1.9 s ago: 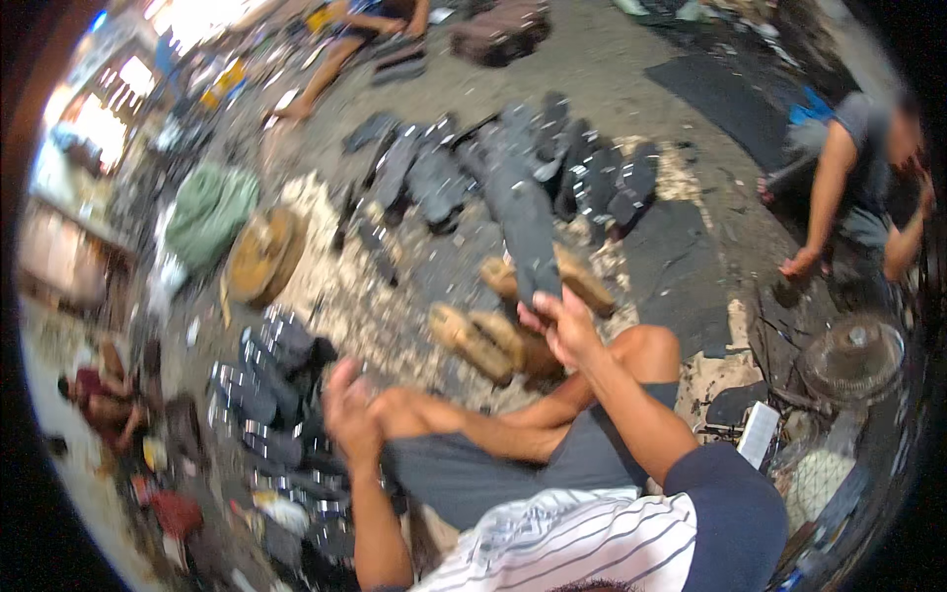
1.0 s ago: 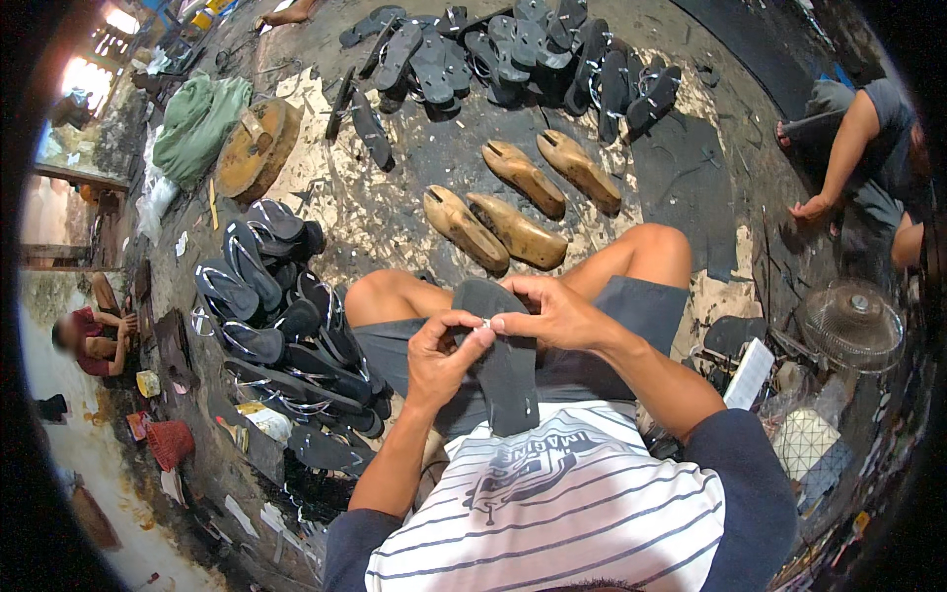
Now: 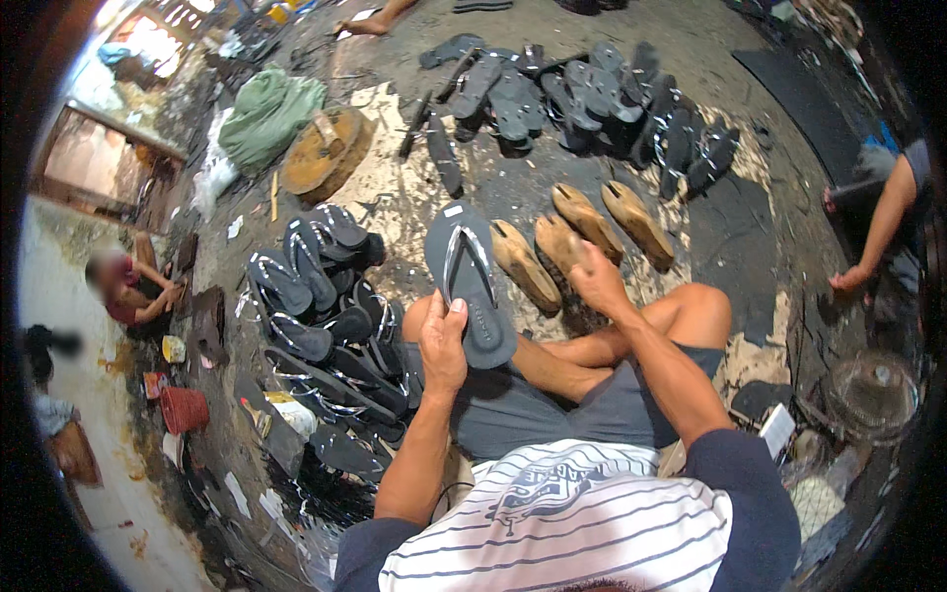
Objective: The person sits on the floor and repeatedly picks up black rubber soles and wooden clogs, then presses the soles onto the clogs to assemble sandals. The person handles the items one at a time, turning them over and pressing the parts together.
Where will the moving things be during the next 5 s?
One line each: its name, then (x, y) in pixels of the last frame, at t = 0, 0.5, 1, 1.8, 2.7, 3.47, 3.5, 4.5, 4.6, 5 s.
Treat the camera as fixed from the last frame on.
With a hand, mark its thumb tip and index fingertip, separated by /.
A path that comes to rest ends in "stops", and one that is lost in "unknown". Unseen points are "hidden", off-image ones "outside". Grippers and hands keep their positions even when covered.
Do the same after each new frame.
black flip-flop with silver straps: (469, 286) (459, 253) (443, 313) (538, 374) (514, 362) (549, 339) (535, 314) (502, 251) (500, 246) (398, 283)
wooden shoe last: (562, 249) (520, 295) (494, 309) (512, 398) (541, 390) (515, 363) (500, 348) (478, 287) (476, 281) (468, 260)
left hand: (458, 301)/(453, 278) (481, 313)/(457, 279) (380, 246)/(416, 203) (511, 450)/(472, 385) (478, 413)/(519, 398) (499, 401)/(460, 296) (480, 385)/(458, 285) (536, 335)/(479, 263) (532, 328)/(472, 263) (382, 285)/(432, 239)
right hand: (575, 271)/(584, 244) (553, 351)/(567, 304) (530, 392)/(554, 330) (584, 406)/(588, 441) (584, 290)/(540, 303) (572, 298)/(527, 295) (580, 305)/(530, 306) (548, 317)/(544, 275) (557, 300)/(545, 268) (494, 318)/(509, 263)

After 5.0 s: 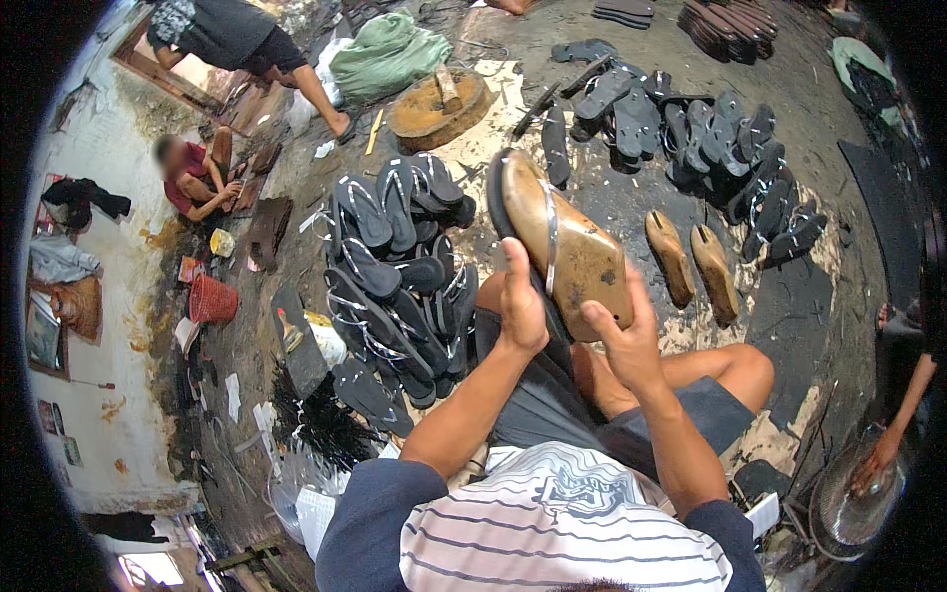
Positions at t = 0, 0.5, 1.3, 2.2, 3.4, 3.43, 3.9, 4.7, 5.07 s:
black flip-flop with silver straps: (511, 244) (342, 281) (357, 245) stops
black flip-flop with silver straps: (795, 240) (795, 240) (673, 213) (606, 388) (570, 239) (566, 243) (562, 292) (596, 369) (611, 356)
wooden shoe last: (570, 249) (656, 239) (673, 257) stops
wooden shoe last: (669, 258) (669, 258) (669, 258) (669, 258) (607, 268) (604, 270) (584, 290) (558, 387) (594, 395)
left hand: (493, 241)/(548, 217) (315, 257)/(303, 251) (593, 223)/(591, 197) (593, 349)/(582, 302) (568, 311)/(551, 259) (559, 303)/(549, 252) (521, 233)/(530, 201) (538, 419)/(522, 362) (583, 424)/(568, 362)
right hand: (584, 308)/(610, 264) (642, 240)/(642, 246) (653, 288)/(655, 272) (605, 351)/(612, 331) (608, 345)/(645, 298) (606, 347)/(644, 299) (584, 362)/(626, 315) (613, 424)/(601, 446) (640, 322)/(603, 329)

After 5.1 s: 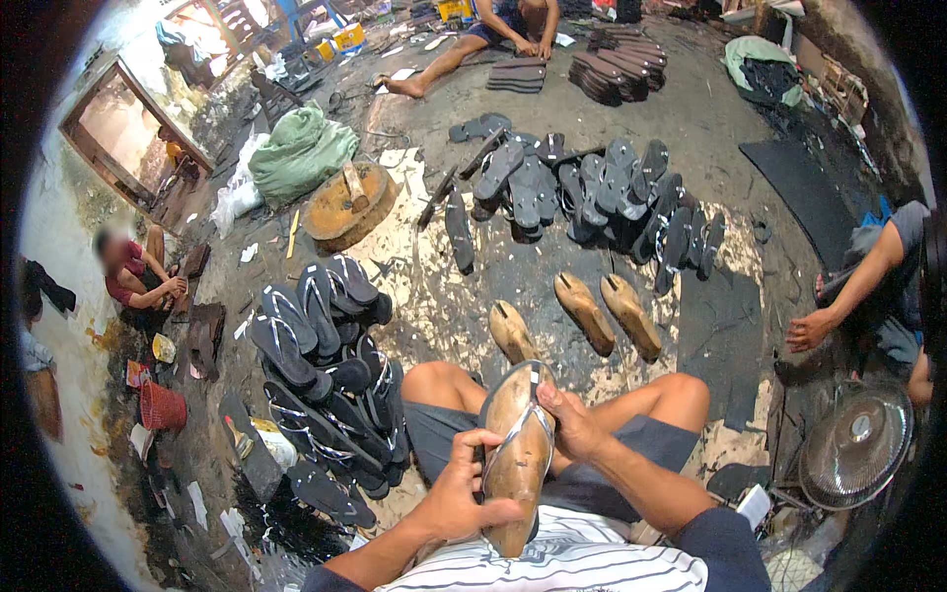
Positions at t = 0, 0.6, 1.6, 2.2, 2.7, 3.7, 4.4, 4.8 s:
black flip-flop with silver straps: (513, 429) (488, 444) (507, 360) (498, 353) (366, 322) (339, 292) (318, 316) (318, 316)
black flip-flop with silver straps: hidden hidden hidden hidden hidden (670, 237) (511, 431) (514, 462)
wooden shoe last: (518, 462) (518, 470) hidden hidden (442, 355) (556, 324) stops
left hand: (507, 491)/(484, 439) (464, 498)/(489, 493) (506, 418)/(490, 371) (523, 434)/(475, 365) (334, 323)/(377, 296) (359, 324)/(349, 305) (492, 410)/(488, 396) (513, 433)/(498, 402)
right hand: (546, 388)/(516, 400) (559, 387)/(523, 388) (530, 444)/(538, 391) (539, 412)/(526, 385) (471, 388)/(476, 354) (647, 264)/(687, 255) (541, 440)/(531, 386) (527, 436)/(519, 420)

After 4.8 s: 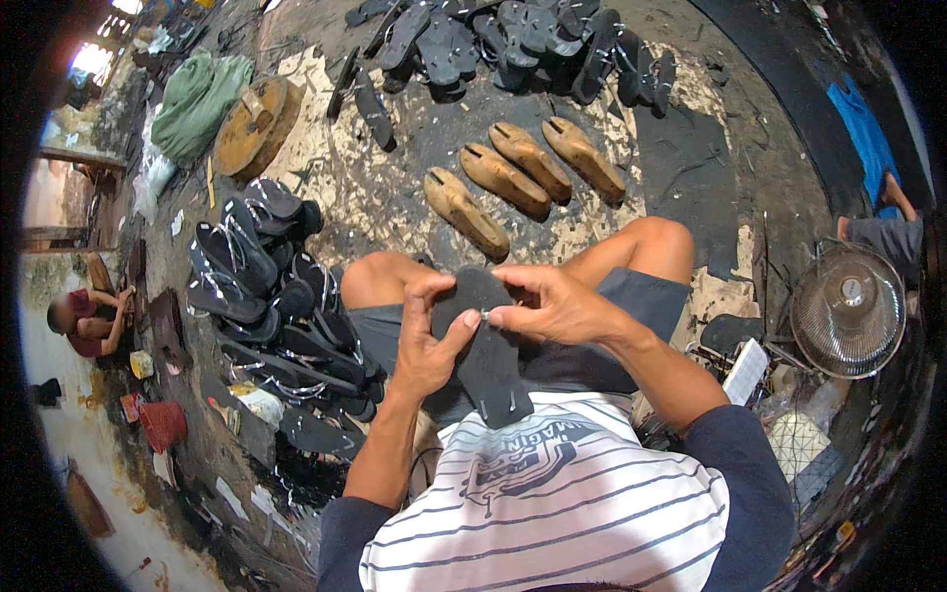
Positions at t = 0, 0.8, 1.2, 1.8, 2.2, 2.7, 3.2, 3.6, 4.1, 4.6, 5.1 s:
black flip-flop with silver straps: (485, 348) (405, 225) (376, 185) (355, 262) (472, 311) (470, 329) (451, 334) (449, 332) (499, 304) (439, 202) (444, 202)
wooden shoe last: (530, 160) (545, 148) (445, 233) (398, 254) (441, 348) (441, 368) (493, 359) (489, 360) (462, 344) hidden hidden
left hand: (477, 313)/(450, 279) (409, 246)/(390, 224) (405, 240)/(375, 211) (276, 225)/(302, 177) (434, 383)/(388, 324) (414, 414)/(393, 351) (429, 359)/(495, 344) (443, 401)/(475, 393) (456, 401)/(391, 275) (422, 268)/(425, 218) (479, 296)/(422, 234)
right hand: (493, 314)/(480, 295) (549, 158)/(565, 144) (476, 285)/(482, 233) (448, 328)/(457, 263) (518, 329)/(493, 327) (538, 368)/(550, 400) (504, 233)/(459, 248) (499, 243)/(456, 255) (503, 224)/(448, 247) (499, 300)/(496, 218) (481, 268)/(488, 216)

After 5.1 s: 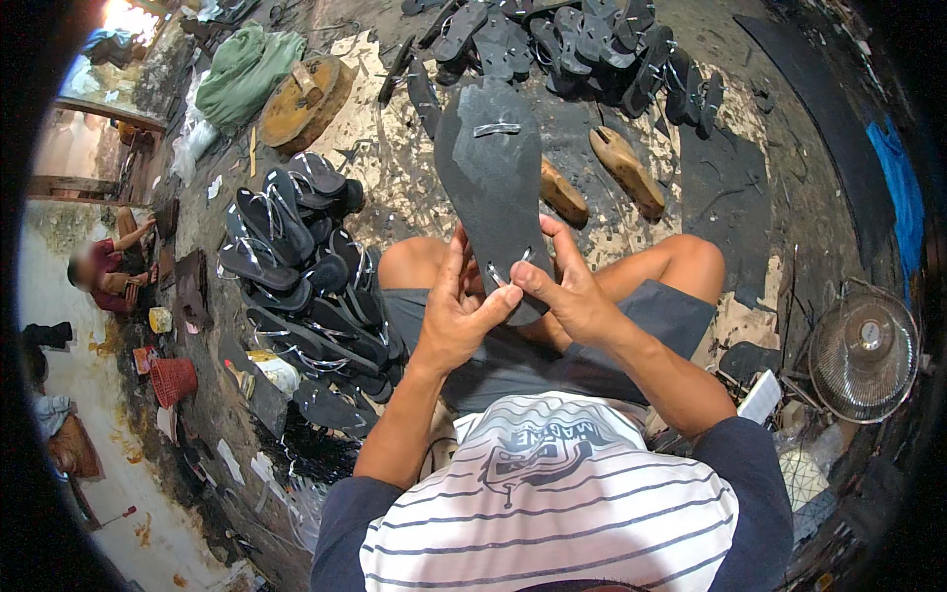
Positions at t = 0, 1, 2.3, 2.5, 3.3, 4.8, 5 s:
black flip-flop with silver straps: (493, 195) (261, 365) hidden hidden hidden hidden hidden
black flip-flop with silver straps: hidden hidden (586, 60) (478, 233) (511, 329) (414, 180) (422, 220)
wooden shoe last: hidden (566, 182) (587, 175) (590, 174) (590, 174) (504, 273) (484, 232)
left hand: (516, 291)/(467, 224) (242, 370)/(232, 366) (358, 230)/(344, 203) (445, 193)/(422, 155) (514, 306)/(476, 251) (425, 236)/(417, 215) (463, 273)/(455, 244)
right hand: (522, 263)/(532, 215) (582, 196)/(586, 189) (584, 133)/(575, 131) (510, 309)/(512, 270) (519, 307)/(520, 283) (545, 303)/(549, 258) (510, 300)/(533, 236)

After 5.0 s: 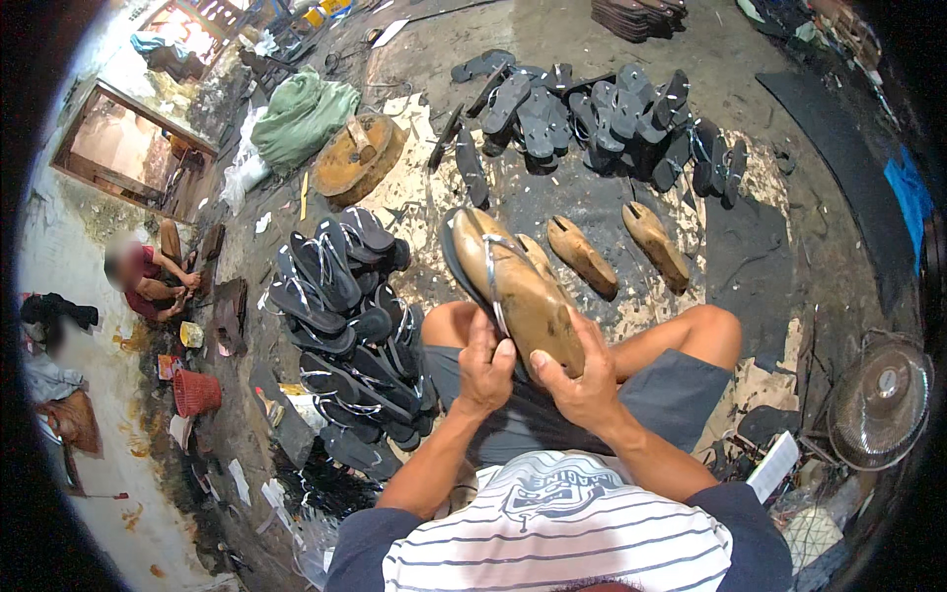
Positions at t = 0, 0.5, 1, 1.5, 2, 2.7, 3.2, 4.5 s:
black flip-flop with silver straps: (466, 281) (458, 315) (539, 391) (508, 370) (517, 385) (524, 364) (523, 289) (436, 311)
wooden shoe last: (521, 296) (501, 307) (508, 416) (520, 401) (558, 411) (539, 399) (498, 341) (491, 281)
left hand: (499, 332)/(493, 304) (413, 266)/(431, 230) (489, 437)/(465, 355) (540, 461)/(469, 345) (486, 415)/(544, 414) (534, 447)/(465, 335) (464, 314)/(477, 267) (419, 339)/(416, 271)
right hand: (540, 358)/(565, 302) (522, 375)/(544, 323) (570, 409)/(557, 443) (588, 359)/(556, 382) (571, 306)/(529, 310) (513, 316)/(514, 333) (569, 358)/(519, 334) (511, 351)/(536, 281)

